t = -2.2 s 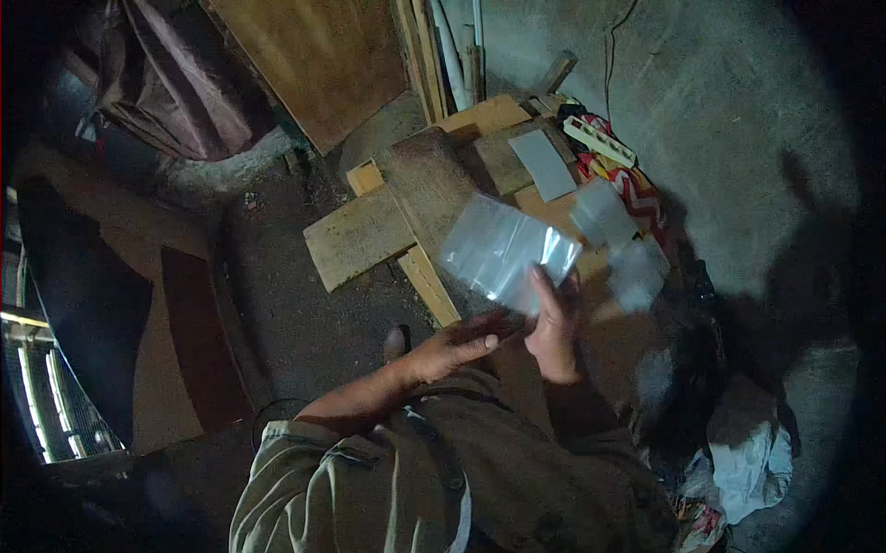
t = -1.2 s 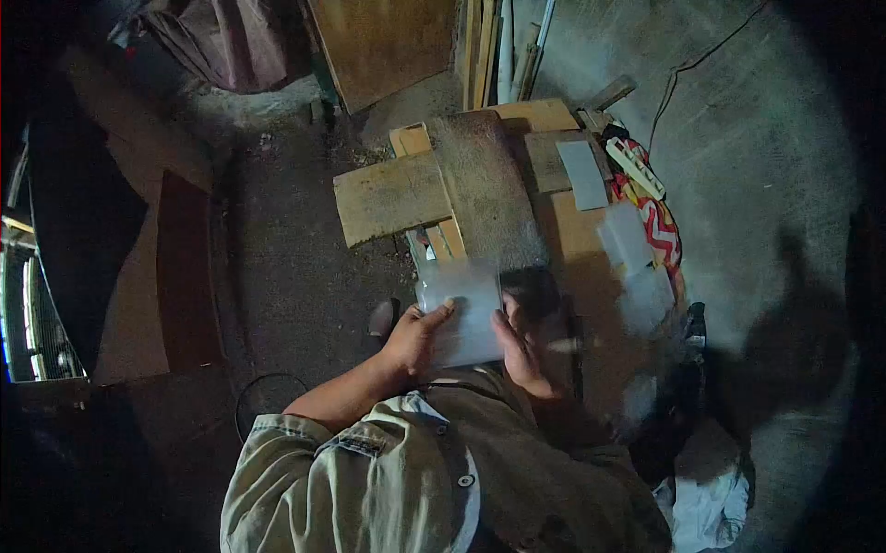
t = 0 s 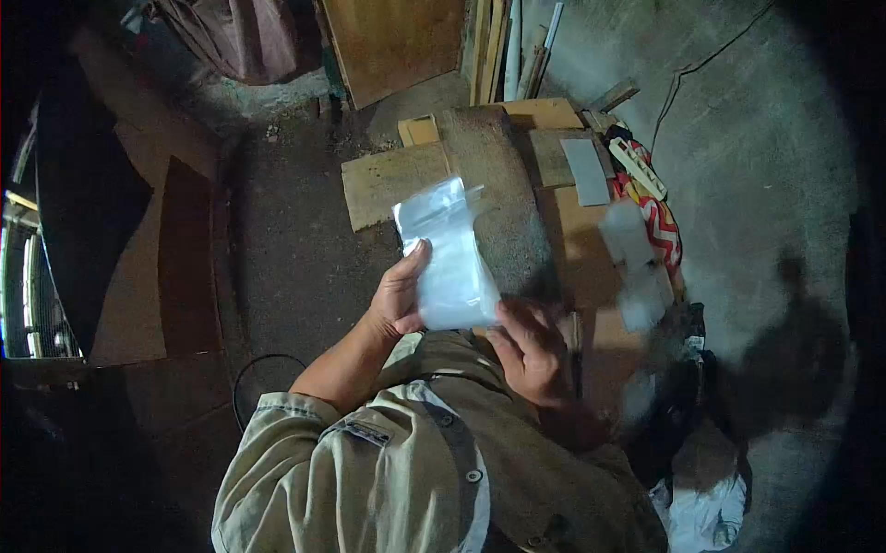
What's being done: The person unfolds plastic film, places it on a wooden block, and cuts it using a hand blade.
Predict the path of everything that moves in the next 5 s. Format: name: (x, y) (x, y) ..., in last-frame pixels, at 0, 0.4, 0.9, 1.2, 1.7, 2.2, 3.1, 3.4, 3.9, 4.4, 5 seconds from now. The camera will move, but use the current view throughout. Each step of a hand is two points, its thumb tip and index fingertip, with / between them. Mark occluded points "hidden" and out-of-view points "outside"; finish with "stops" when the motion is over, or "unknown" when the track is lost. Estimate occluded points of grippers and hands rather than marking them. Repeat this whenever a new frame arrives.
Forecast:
clear plastic film: (447, 256) (447, 270) (433, 274) (431, 268) (472, 255) (535, 262) (509, 278) (504, 267) (479, 236) (478, 244) (474, 236)
left hand: (417, 241)/(450, 241) (414, 244)/(445, 245) (406, 246)/(436, 247) (401, 245)/(427, 238) (445, 223)/(485, 235) (470, 250)/(490, 286) (498, 247)/(513, 257) (483, 228)/(496, 243) (407, 189)/(441, 189) (405, 196)/(428, 193) (380, 196)/(379, 185)
right hand: (493, 332)/(502, 301) (475, 376)/(484, 349) (449, 380)/(442, 367) (458, 360)/(454, 344) (492, 331)/(500, 323) (568, 251)/(565, 252) (537, 258)/(538, 264) (508, 289)/(524, 260) (548, 295)/(554, 275) (529, 290)/(530, 273) (582, 306)/(582, 289)

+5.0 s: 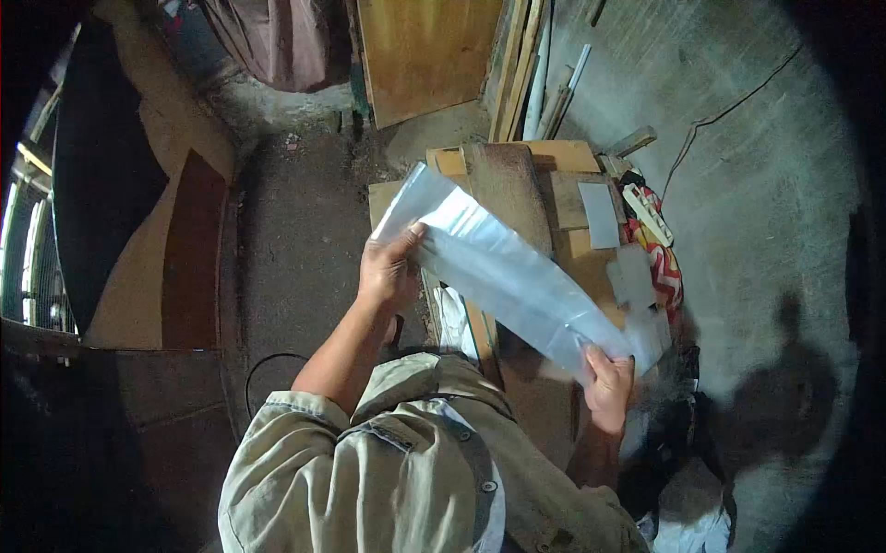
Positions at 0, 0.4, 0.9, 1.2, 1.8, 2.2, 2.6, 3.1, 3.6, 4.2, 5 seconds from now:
clear plastic film: (501, 274) (513, 288) (512, 319) (510, 319) (520, 318) (519, 310) (506, 335) (526, 302) (523, 294) (529, 279) (453, 236)
left hand: (418, 226)/(416, 214) (416, 247)/(418, 234) (424, 280)/(424, 278) (424, 278)/(428, 270) (435, 290)/(443, 275) (435, 294)/(453, 276) (487, 304)/(504, 293) (515, 282)/(519, 284) (521, 279)/(522, 281) (520, 259)/(525, 261) (387, 157)/(398, 158)
right hand: (592, 345)/(593, 330) (614, 348)/(612, 336) (645, 348)/(636, 346) (638, 347)/(633, 345) (632, 346)/(632, 332) (616, 340)/(627, 319) (500, 340)/(527, 294) (563, 280)/(556, 268) (556, 283)/(554, 263) (539, 282)/(550, 252) (528, 338)/(536, 327)

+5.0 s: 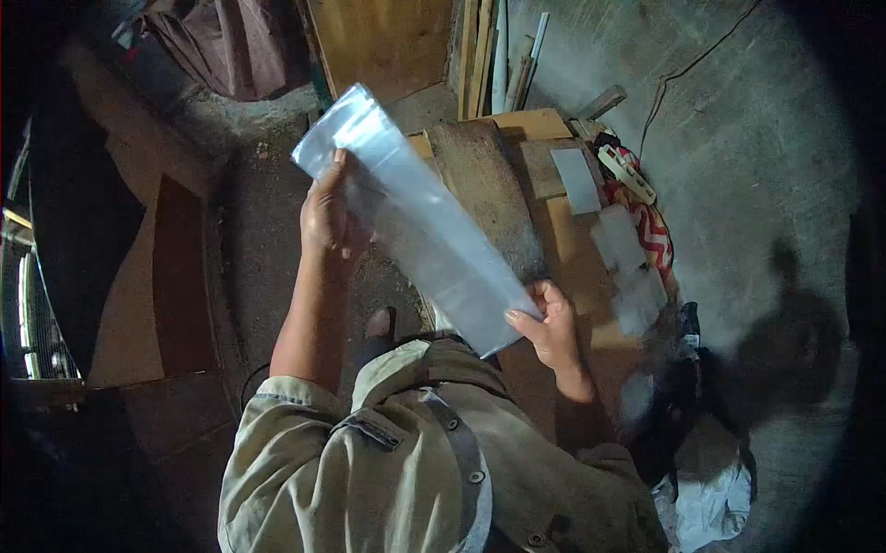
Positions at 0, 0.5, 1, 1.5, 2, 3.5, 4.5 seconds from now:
clear plastic film: (418, 221) (419, 228) (425, 237) (455, 273) (442, 262) (489, 250) (486, 261)
left hand: (340, 152)/(352, 151) (319, 167)/(333, 166) (314, 181)/(324, 180) (320, 231)/(318, 229) (385, 232)/(392, 211) (470, 230)/(481, 233) (458, 233)/(475, 235)
right hand: (512, 315)/(519, 302) (521, 303)/(521, 293) (542, 297)/(540, 290) (578, 303)/(579, 299) (540, 304)/(556, 274) (532, 233)/(520, 215) (527, 232)/(518, 228)

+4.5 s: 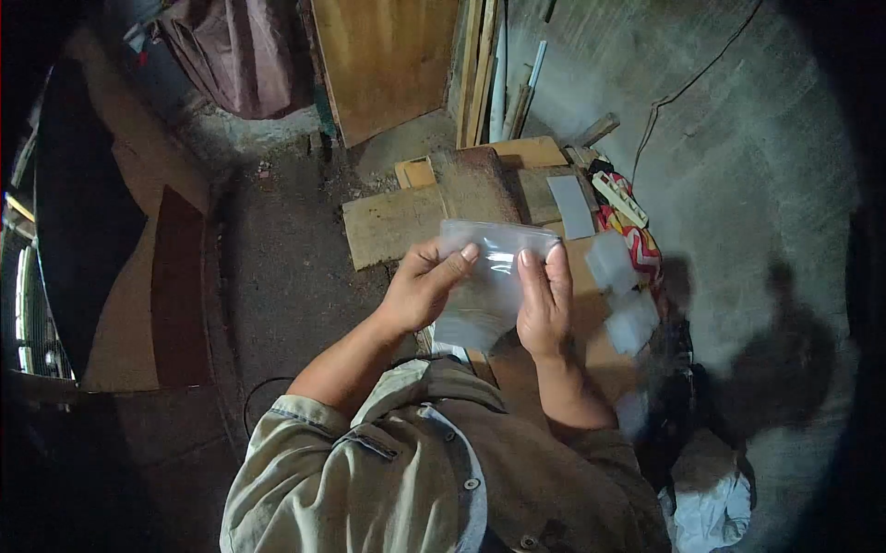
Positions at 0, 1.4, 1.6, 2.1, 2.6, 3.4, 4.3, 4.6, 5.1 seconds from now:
clear plastic film: (493, 279) (500, 315) (503, 312) (508, 312) (502, 313) (497, 316) (503, 314) (484, 271) (475, 249)
left hand: (469, 253)/(482, 256) (468, 303)/(495, 284) (471, 327)/(490, 306) (459, 301)/(473, 264) (488, 308)/(488, 321) (486, 305)/(491, 309) (489, 302)/(496, 305) (467, 241)/(473, 242) (449, 219)/(455, 212)
right hand: (530, 253)/(521, 250) (549, 314)/(544, 298) (551, 301)/(542, 282) (555, 297)/(545, 288) (540, 306)/(532, 295) (526, 307)/(522, 305) (533, 305)/(528, 297) (510, 322)/(536, 285) (514, 327)/(524, 306)

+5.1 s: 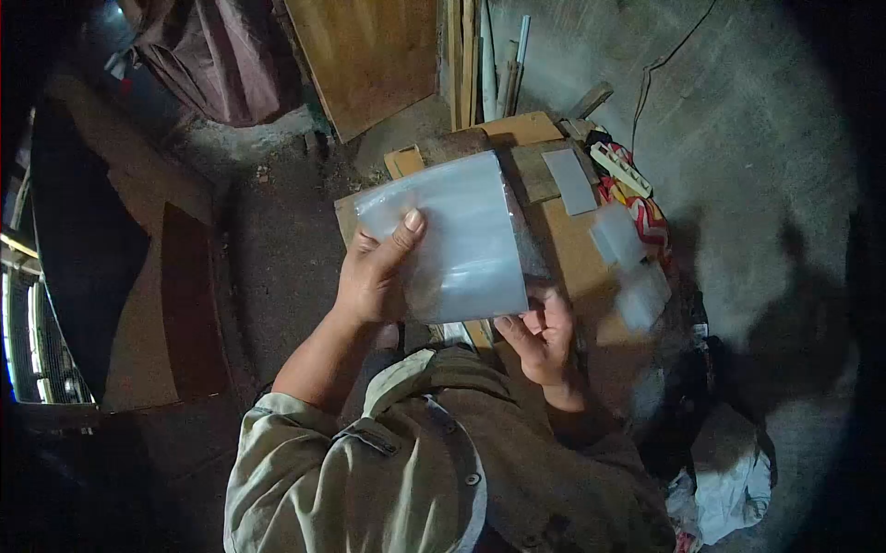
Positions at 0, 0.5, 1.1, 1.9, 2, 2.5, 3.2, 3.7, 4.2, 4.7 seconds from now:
clear plastic film: (451, 238) (444, 239) (478, 292) (479, 297) (481, 297) (473, 298) (489, 282) (503, 281) (501, 272) (499, 272)
left hand: (414, 211)/(425, 202) (414, 206)/(422, 211) (465, 276)/(472, 287) (459, 275)/(465, 291) (459, 277)/(464, 292) (456, 282)/(462, 292) (471, 266)/(476, 275) (488, 302)/(473, 290) (524, 288)/(520, 270) (519, 293)/(516, 270)
right hand: (503, 316)/(513, 293) (494, 320)/(494, 306) (507, 279)/(508, 259) (523, 267)/(519, 268) (520, 267)/(520, 264) (509, 262)/(512, 266) (514, 248)/(516, 252) (518, 242)/(521, 247) (513, 238)/(516, 240) (509, 236)/(513, 237)

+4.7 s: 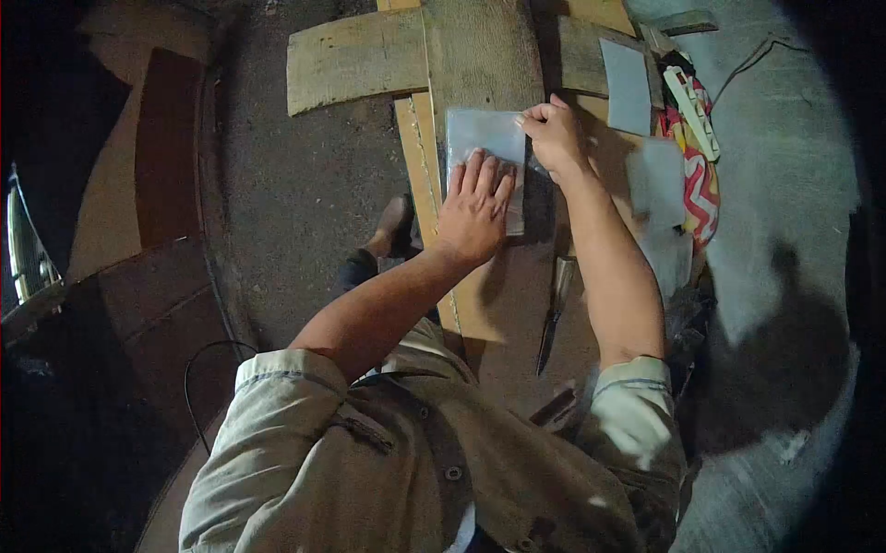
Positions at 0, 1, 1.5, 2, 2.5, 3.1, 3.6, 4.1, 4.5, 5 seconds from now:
wooden-handled knife: (554, 312) (554, 312) (556, 306) (632, 270) (588, 163) (546, 123) (559, 170) (553, 136) (588, 139) (592, 135)
left hand: (501, 202)/(507, 168) (510, 204)/(516, 150) (512, 204)/(512, 150) (512, 203)/(514, 150) (509, 206)/(510, 150) (508, 205)/(511, 149) (510, 208)/(507, 157) (509, 201)/(508, 148) stops
right hand: (517, 119)/(523, 122) (531, 109)/(536, 108) (559, 272)/(590, 255) (676, 280)/(675, 232) (698, 231)/(621, 148) (626, 151)/(555, 90) (654, 233)/(568, 140) (647, 198)/(567, 123) (670, 200)/(599, 128) (673, 189)/(602, 115)

